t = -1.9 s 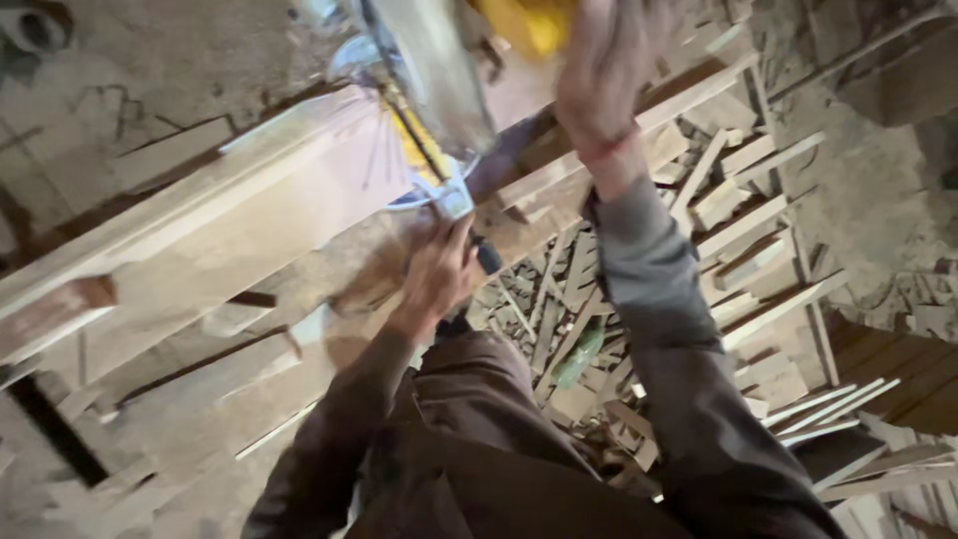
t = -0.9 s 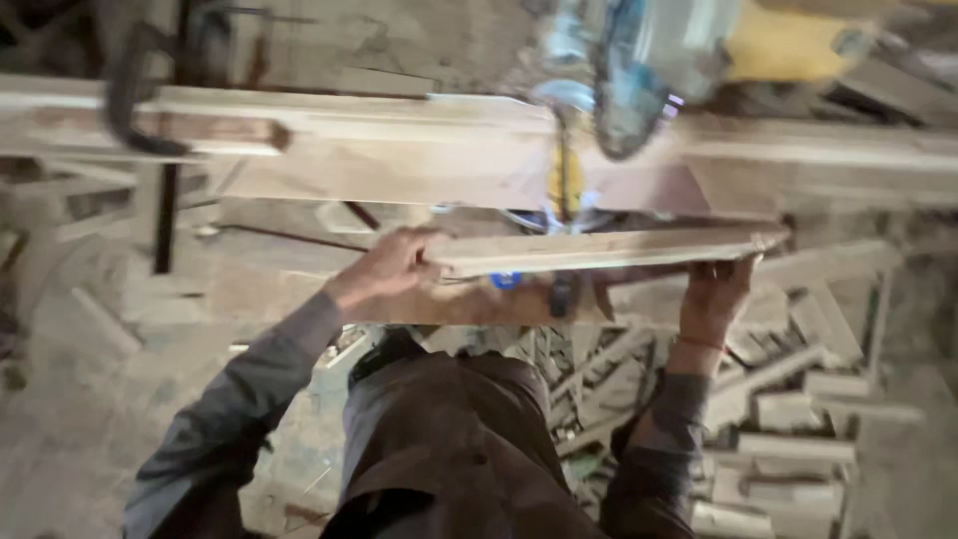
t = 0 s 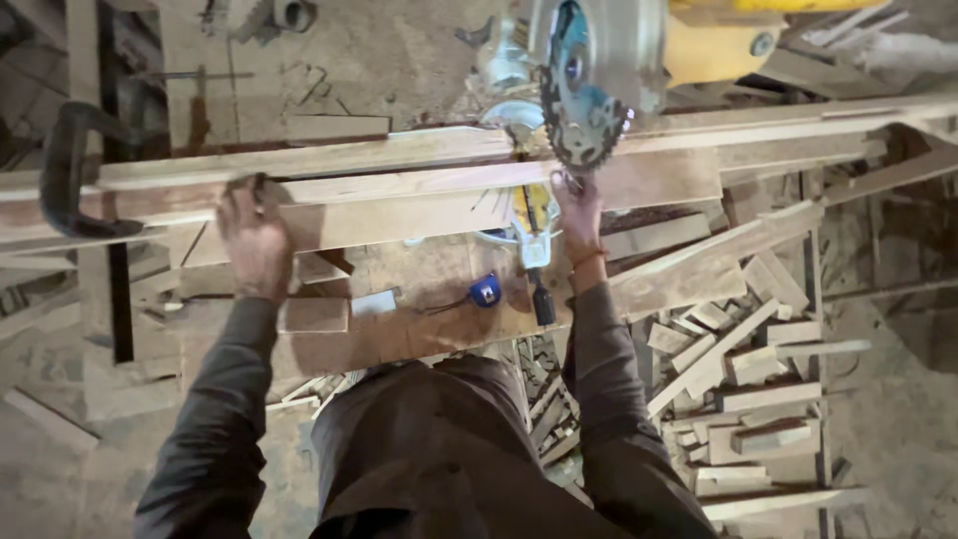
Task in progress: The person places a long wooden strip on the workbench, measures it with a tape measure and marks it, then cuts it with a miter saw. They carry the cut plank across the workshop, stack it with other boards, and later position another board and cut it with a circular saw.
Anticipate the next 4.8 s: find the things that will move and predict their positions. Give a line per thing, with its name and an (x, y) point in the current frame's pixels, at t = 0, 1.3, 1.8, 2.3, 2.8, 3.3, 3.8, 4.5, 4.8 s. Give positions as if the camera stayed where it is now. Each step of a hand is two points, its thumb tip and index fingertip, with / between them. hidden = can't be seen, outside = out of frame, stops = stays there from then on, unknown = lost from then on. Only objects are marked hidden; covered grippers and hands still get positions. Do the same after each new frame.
tapered wooden plank: (419, 186) (384, 166) (378, 166) (371, 169) (385, 168) (393, 200) (75, 318) (140, 389) (141, 411)
Stanley miter saw: (606, 75) (606, 75) (581, 78) (561, 119) (619, 4) outside (592, 41) stops
left hand: (285, 205)/(275, 170) (460, 179)/(455, 125) (460, 177)/(457, 124) (443, 161)/(448, 131) (461, 181)/(445, 116) (425, 213)/(429, 182) (56, 329)/(115, 269) (124, 415)/(148, 344) (133, 440)/(142, 368)
right hand: (550, 168)/(561, 157) (705, 62)/(715, 38) (748, 77)/(761, 52) (708, 148)/(701, 161) (751, 125)/(753, 128) (770, 147)/(779, 143) (716, 133)/(741, 117) (287, 327)/(270, 314) (276, 336)/(262, 327)

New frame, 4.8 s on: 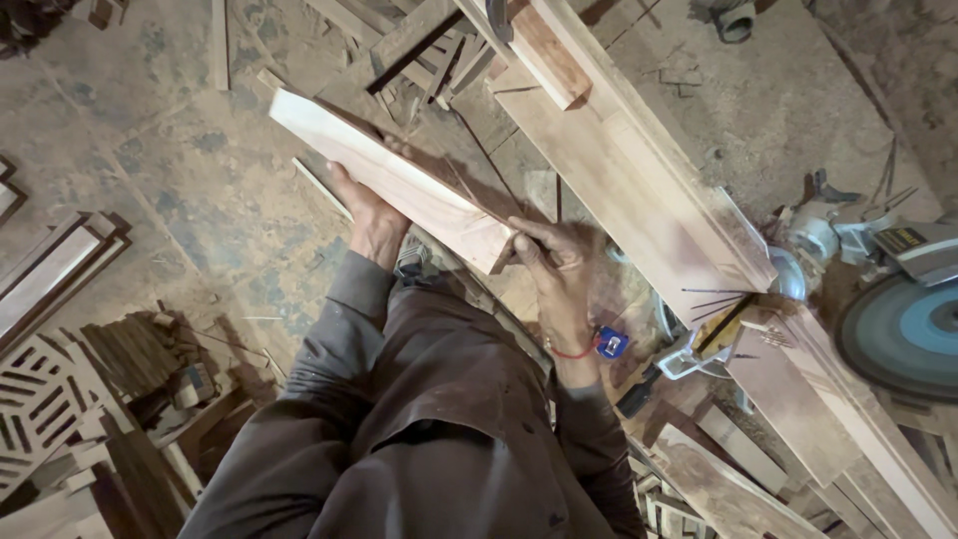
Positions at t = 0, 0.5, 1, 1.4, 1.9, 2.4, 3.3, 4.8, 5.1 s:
tapered wooden plank: (392, 177) (298, 140) (360, 193) (350, 201) (282, 284) (248, 276) (48, 213) outside outside
small wooden offcut: (769, 319) (769, 319) (769, 319) (769, 341) (653, 422) hidden hidden hidden hidden
left hand: (321, 162)/(381, 130) (259, 167)/(326, 123) (273, 157)/(325, 132) (288, 175)/(338, 153) (194, 267)/(248, 232) (192, 289)/(259, 256) (6, 237)/(48, 200) outside outside
right hand: (518, 241)/(515, 223) (515, 231)/(513, 210) (501, 279)/(499, 266) (736, 320)/(777, 347) (646, 431)/(642, 399) (538, 448)/(535, 448) (248, 236)/(247, 241) outside outside

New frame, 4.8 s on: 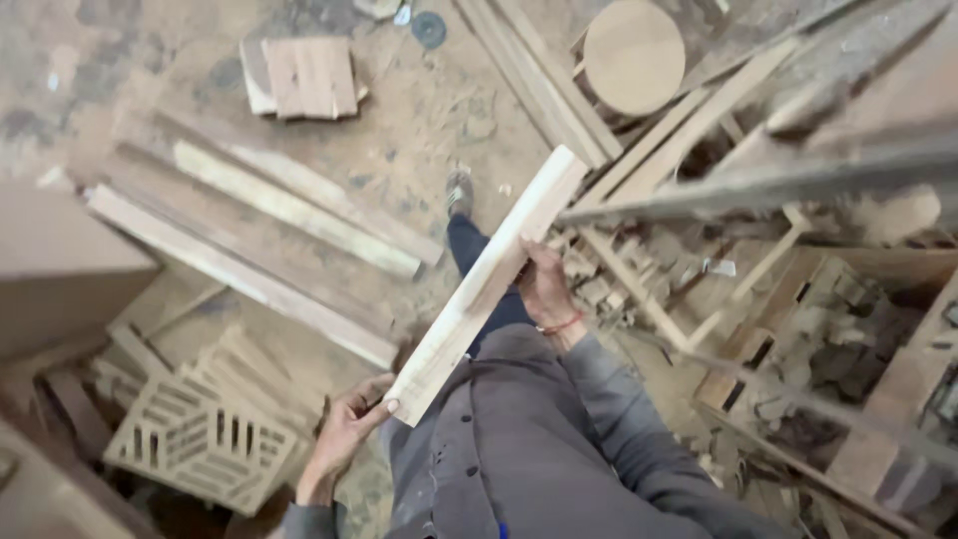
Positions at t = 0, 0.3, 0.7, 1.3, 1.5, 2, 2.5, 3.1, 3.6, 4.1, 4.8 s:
tapered wooden plank: (486, 281) (494, 127) outside outside outside outside outside outside outside outside outside
left hand: (390, 404)/(392, 382) (397, 233)/(385, 222) (395, 1)/outside outside outside outside outside outside outside outside outside
right hand: (529, 235)/(512, 232) (564, 76)/(532, 74) outside outside outside outside outside outside outside outside outside

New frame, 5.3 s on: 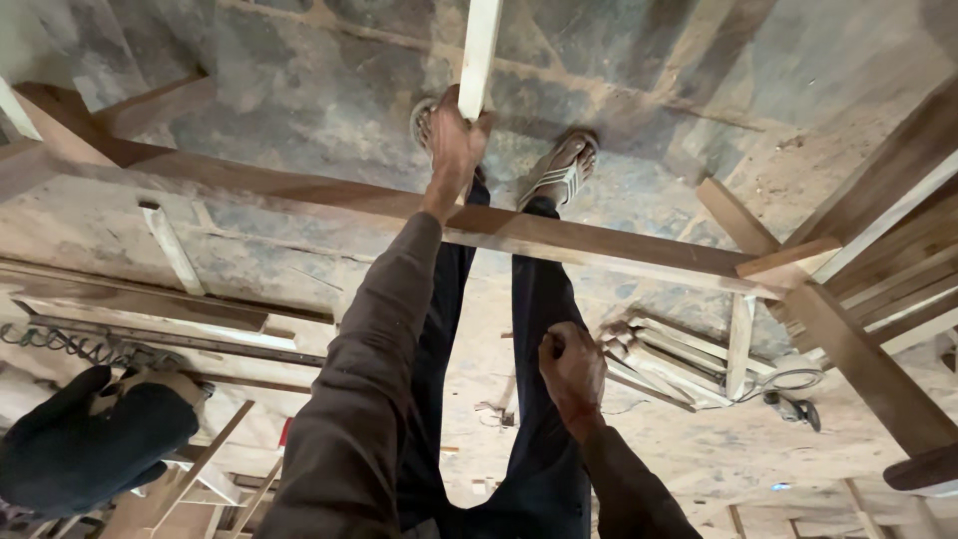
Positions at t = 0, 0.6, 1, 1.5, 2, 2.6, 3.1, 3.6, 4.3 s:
tapered wooden plank: (477, 75) (455, 60) (440, 68) (442, 68) (438, 86) (431, 92) (430, 94) (421, 82) (440, 47)
left hand: (487, 114)/(474, 99) (469, 113)/(455, 99) (455, 118)/(446, 105) (457, 109)/(449, 97) (450, 110)/(445, 100) (446, 112)/(430, 96) (446, 113)/(444, 106) (442, 108)/(427, 95) (452, 105)/(440, 91)
right hand: (548, 335)/(550, 333) (529, 334)/(532, 337) (520, 340)/(525, 342) (519, 342)/(524, 344) (519, 345)/(524, 347) (515, 348)/(520, 350) (512, 348)/(518, 352) (511, 346)/(519, 351) (519, 341)/(527, 345)

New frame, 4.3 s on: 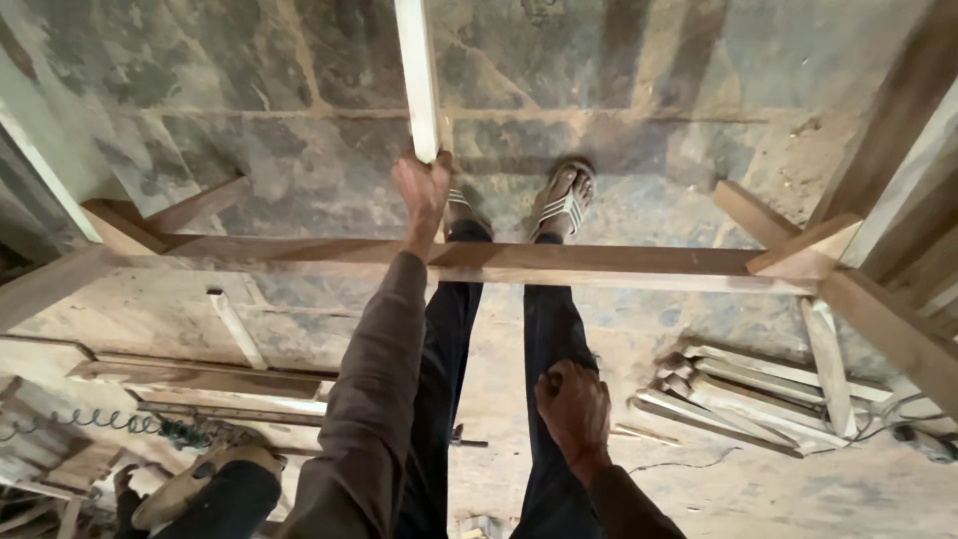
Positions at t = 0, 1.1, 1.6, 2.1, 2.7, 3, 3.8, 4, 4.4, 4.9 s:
tapered wooden plank: (422, 105) (425, 121) (420, 96) (392, 100) (413, 128) (411, 160) (402, 112) (427, 290) outside outside
left hand: (441, 152)/(431, 143) (443, 155)/(431, 141) (440, 144)/(427, 128) (415, 194)/(403, 158) (435, 190)/(433, 166) (435, 193)/(431, 172) (427, 268)/(408, 246) (391, 402)/(378, 352) (384, 538)/(449, 482) outside
right hand: (543, 376)/(552, 380) (545, 375)/(553, 379) (544, 372)/(552, 378) (543, 369)/(554, 375) (541, 371)/(552, 378) (539, 378)/(549, 384) (538, 357)/(541, 357) (549, 364)/(541, 356) outside outside

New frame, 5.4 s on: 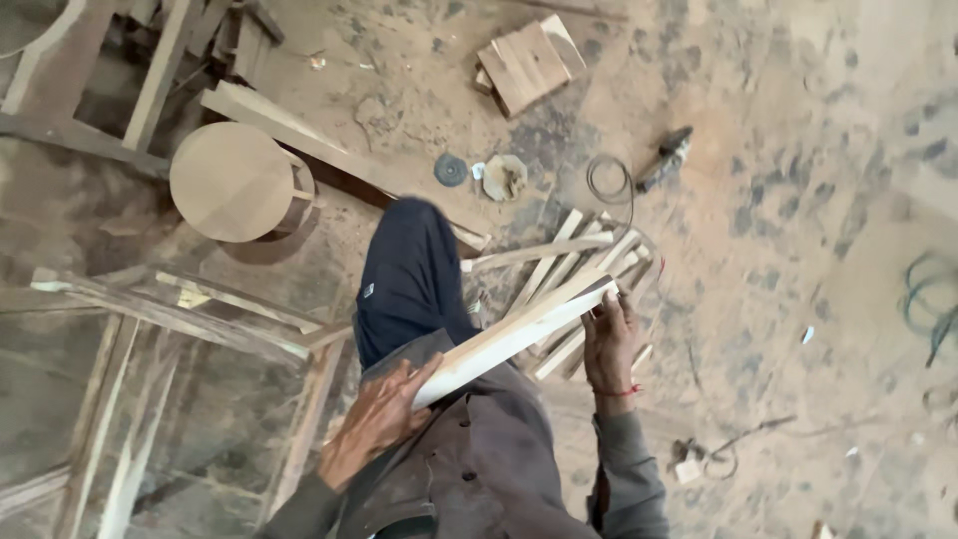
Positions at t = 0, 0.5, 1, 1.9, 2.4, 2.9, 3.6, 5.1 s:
tapered wooden plank: (512, 337) (495, 126) outside outside outside outside outside outside
left hand: (428, 412)/(439, 350) (445, 205)/(436, 175) outside outside outside outside outside outside
right hand: (612, 298)/(608, 282) (585, 48)/(577, 44) outside outside outside outside outside outside

